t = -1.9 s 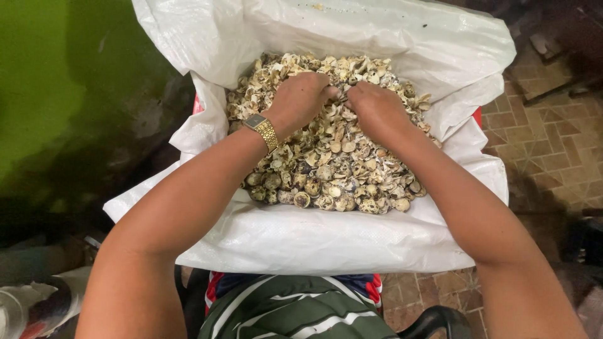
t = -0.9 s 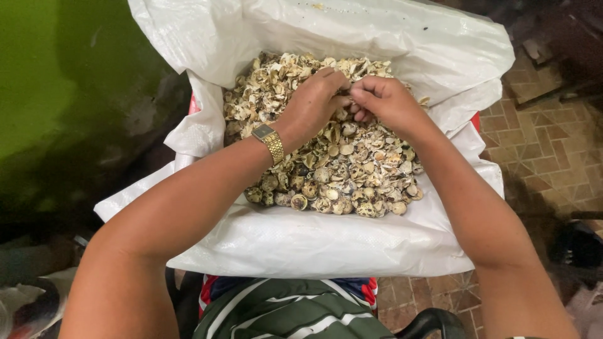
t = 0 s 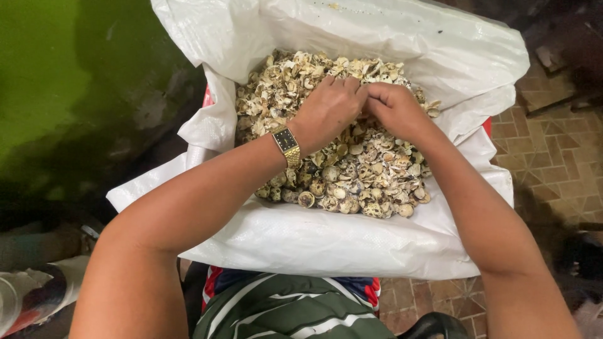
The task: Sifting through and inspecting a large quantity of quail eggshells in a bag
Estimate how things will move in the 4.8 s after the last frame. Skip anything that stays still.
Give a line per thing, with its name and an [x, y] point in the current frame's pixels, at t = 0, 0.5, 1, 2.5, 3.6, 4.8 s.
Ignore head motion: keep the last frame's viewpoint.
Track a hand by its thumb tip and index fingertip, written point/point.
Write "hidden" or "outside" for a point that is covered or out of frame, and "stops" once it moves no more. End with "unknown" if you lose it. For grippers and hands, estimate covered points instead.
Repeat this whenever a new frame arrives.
speckled quail eggshells: [363, 104] [360, 106] [363, 102] [374, 85] [370, 136] [350, 99]
left hand: [350, 109]/[351, 102] [345, 104]/[344, 105] [356, 93]/[356, 94] [372, 104]/[364, 79] [339, 165]/[353, 138] [336, 83]/[335, 90]
right hand: [367, 106]/[359, 112] [363, 106]/[354, 114] [369, 101]/[360, 115] [370, 82]/[362, 82] [380, 156]/[380, 140] [367, 117]/[362, 112]

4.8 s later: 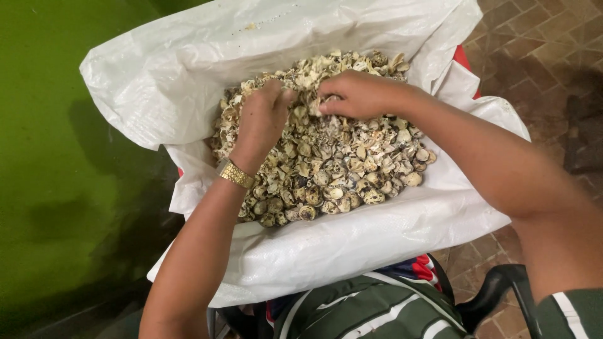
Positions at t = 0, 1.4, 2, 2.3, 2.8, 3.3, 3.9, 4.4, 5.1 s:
speckled quail eggshells: [305, 102] [303, 104] [291, 125] [304, 105] [296, 117] [310, 99] [306, 110] [286, 126] [298, 108]
left hand: [285, 95]/[288, 100] [291, 106]/[291, 103] [281, 92]/[279, 106] [281, 87]/[274, 112] [283, 105]/[284, 101] [313, 110]/[305, 91] [280, 98]/[284, 122] [269, 92]/[277, 99] [271, 100]/[272, 112]
right hand: [327, 111]/[324, 107] [321, 107]/[314, 106] [307, 153]/[298, 150] [328, 83]/[330, 90] [322, 142]/[309, 140] [318, 90]/[323, 99] [315, 105]/[319, 112] [299, 157]/[297, 152] [314, 93]/[329, 96]

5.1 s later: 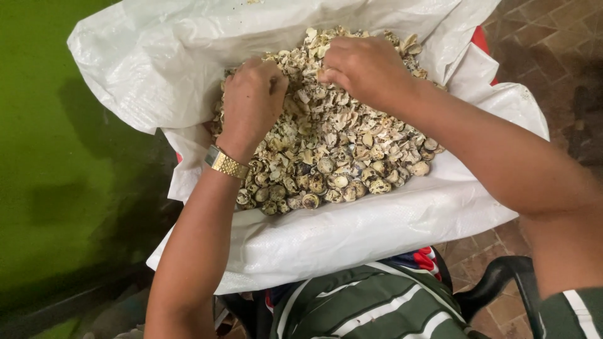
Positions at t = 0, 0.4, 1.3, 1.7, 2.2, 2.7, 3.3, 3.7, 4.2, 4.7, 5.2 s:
speckled quail eggshells: [303, 90] [314, 130] [297, 116] [318, 100] [298, 107] [297, 99] [304, 115] [304, 96] [320, 83] [311, 89] [310, 90]
left hand: [274, 81]/[275, 94] [298, 130]/[304, 118] [262, 78]/[277, 67] [317, 103]/[315, 72] [255, 90]/[276, 76] [262, 95]/[281, 79] [255, 95]/[280, 75] [277, 93]/[300, 86] [317, 100]/[322, 85] [305, 78]/[312, 104] [307, 79]/[313, 107]
right hand: [321, 74]/[337, 78] [334, 134]/[328, 133] [321, 151]/[314, 150] [313, 86]/[320, 99] [322, 132]/[337, 135] [316, 111]/[321, 117] [344, 165]/[354, 152] [324, 110]/[325, 106] [323, 79]/[332, 88] [309, 100]/[310, 91] [306, 97]/[318, 90]

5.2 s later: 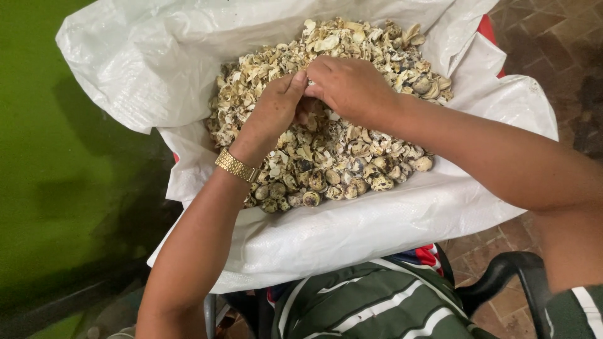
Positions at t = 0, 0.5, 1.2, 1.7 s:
speckled quail eggshells: [309, 85] [305, 80] [311, 76] [305, 73]
left hand: [305, 74]/[312, 103] [301, 72]/[308, 91] [321, 75]/[324, 91] [295, 55]/[284, 91]
right hand: [304, 91]/[317, 84] [302, 88]/[311, 80] [312, 65]/[322, 81] [310, 71]/[301, 63]

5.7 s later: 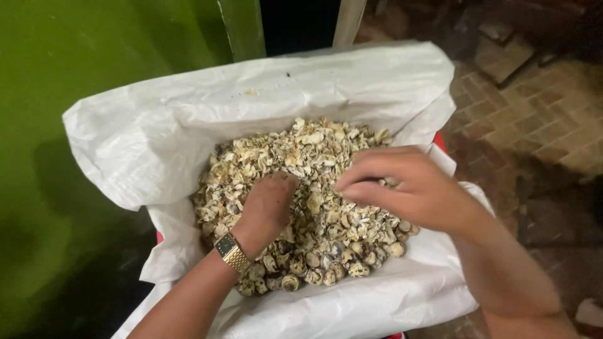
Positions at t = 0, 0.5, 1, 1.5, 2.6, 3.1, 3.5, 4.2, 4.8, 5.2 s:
speckled quail eggshells: [311, 196] [294, 221] [295, 163] [293, 164] [289, 153] [287, 169] [283, 173] [279, 172] stops
left hand: [271, 203]/[288, 198] [283, 204]/[289, 202] [289, 177]/[286, 163] [304, 182]/[292, 163] [289, 155]/[281, 162] [285, 159]/[291, 178] [265, 176]/[273, 156] [255, 171]/[274, 166] [261, 156]/[272, 156] [258, 168]/[265, 157]
right hand: [349, 198]/[339, 202] [329, 257]/[304, 245] [300, 169]/[298, 154] [296, 158]/[297, 155] [293, 157]/[299, 171] [285, 176]/[285, 168] [294, 169]/[303, 175] [294, 180]/[291, 181] [305, 194]/[300, 194] [297, 180]/[305, 181]

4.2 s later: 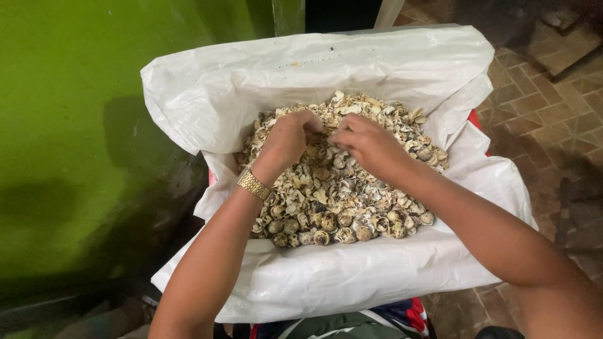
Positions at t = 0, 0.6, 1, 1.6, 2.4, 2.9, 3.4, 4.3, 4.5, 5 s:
left hand: [303, 135]/[322, 132] [313, 120]/[321, 123] [308, 131]/[315, 122] [320, 131]/[316, 139] [325, 135]/[322, 143] [310, 131]/[307, 121] [326, 125]/[316, 148] [307, 121]/[318, 123] [308, 112]/[313, 122] [301, 113]/[301, 116]
right hand: [340, 146]/[337, 147] [348, 162]/[342, 162] [342, 147]/[348, 151] [343, 172]/[336, 165] [336, 140]/[334, 143] [337, 161]/[330, 162] [334, 150]/[335, 150] [348, 138]/[337, 135] [339, 148]/[333, 137] [340, 148]/[344, 150]

